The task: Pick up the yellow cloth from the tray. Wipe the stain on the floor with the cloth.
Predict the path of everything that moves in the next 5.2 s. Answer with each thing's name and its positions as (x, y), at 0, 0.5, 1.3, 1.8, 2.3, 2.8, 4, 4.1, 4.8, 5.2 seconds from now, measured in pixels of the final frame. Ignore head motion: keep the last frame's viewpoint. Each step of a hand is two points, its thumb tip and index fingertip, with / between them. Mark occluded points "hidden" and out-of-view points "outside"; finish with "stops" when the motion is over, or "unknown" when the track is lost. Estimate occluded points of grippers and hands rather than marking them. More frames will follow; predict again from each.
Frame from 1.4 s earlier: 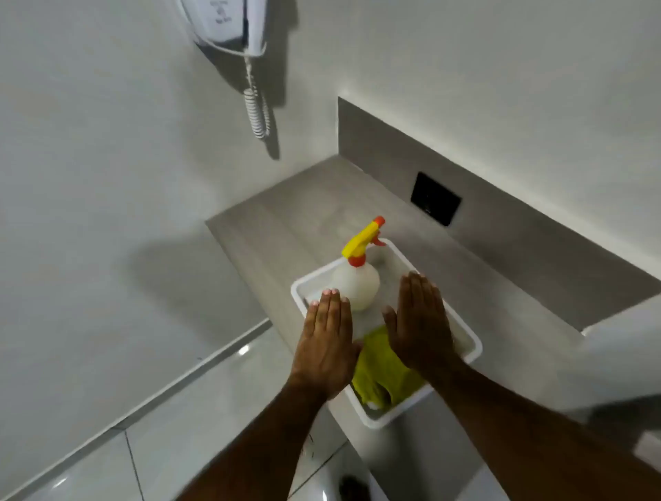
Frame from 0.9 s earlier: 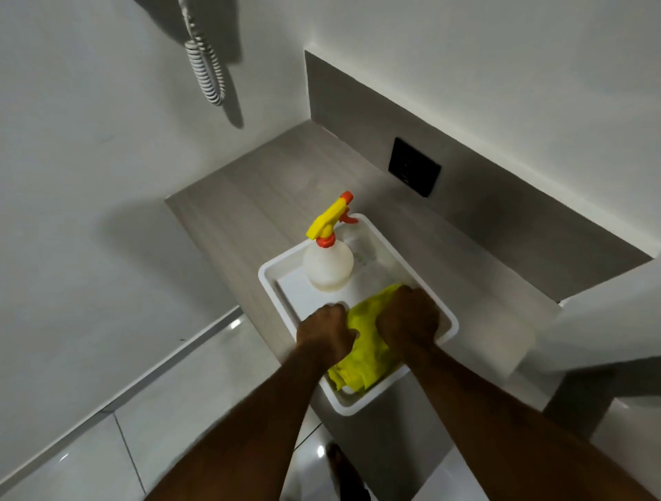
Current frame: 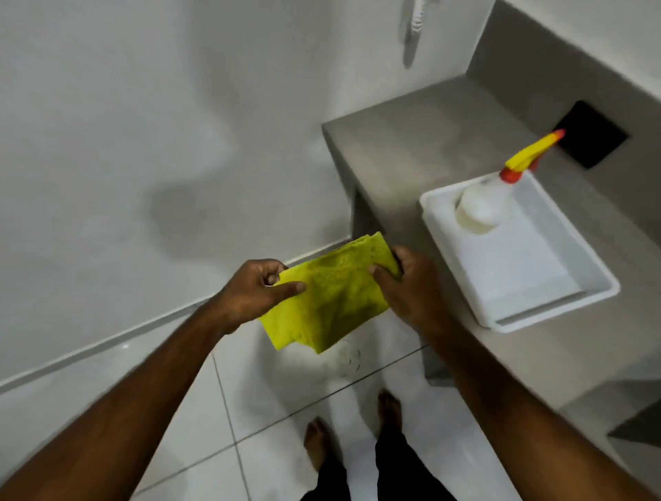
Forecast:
yellow cloth: (330, 293) (330, 353) (342, 374) (342, 369) (346, 374) (346, 370) (329, 354) (330, 370) (333, 357) (356, 368)
left hand: (304, 288)/(288, 291) (310, 352)/(305, 350) (326, 379)/(325, 377) (306, 393)/(300, 354) (306, 392)/(298, 352) (307, 391)/(296, 350) (307, 390)/(297, 350) (308, 390)/(297, 350) (308, 390)/(291, 352) (307, 389)/(290, 351)
right hand: (370, 267)/(378, 261) (358, 343)/(355, 332) (357, 362)/(357, 357) (345, 365)/(355, 352) (337, 371)/(347, 352) (338, 365)/(340, 348) (320, 347)/(328, 332) (320, 368)/(322, 350) (325, 355)/(321, 340) (351, 362)/(350, 348)

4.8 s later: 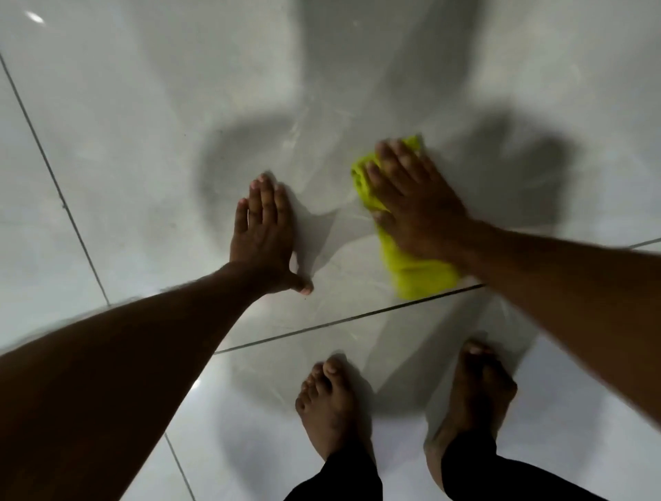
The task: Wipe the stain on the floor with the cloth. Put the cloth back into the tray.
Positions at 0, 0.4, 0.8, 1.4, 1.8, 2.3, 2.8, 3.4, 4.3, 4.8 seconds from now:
yellow cloth: (406, 219) (477, 262) (380, 275) (423, 272) (450, 266) hidden hidden hidden hidden hidden
left hand: (317, 294)/(276, 183) (317, 293)/(273, 180) (315, 295)/(272, 180) (405, 222)/(358, 204) (410, 242)/(395, 248) unknown
right hand: (380, 205)/(372, 159) (455, 240)/(462, 197) (364, 273)/(359, 226) (436, 292)/(475, 276) (485, 275)/(496, 277) unknown

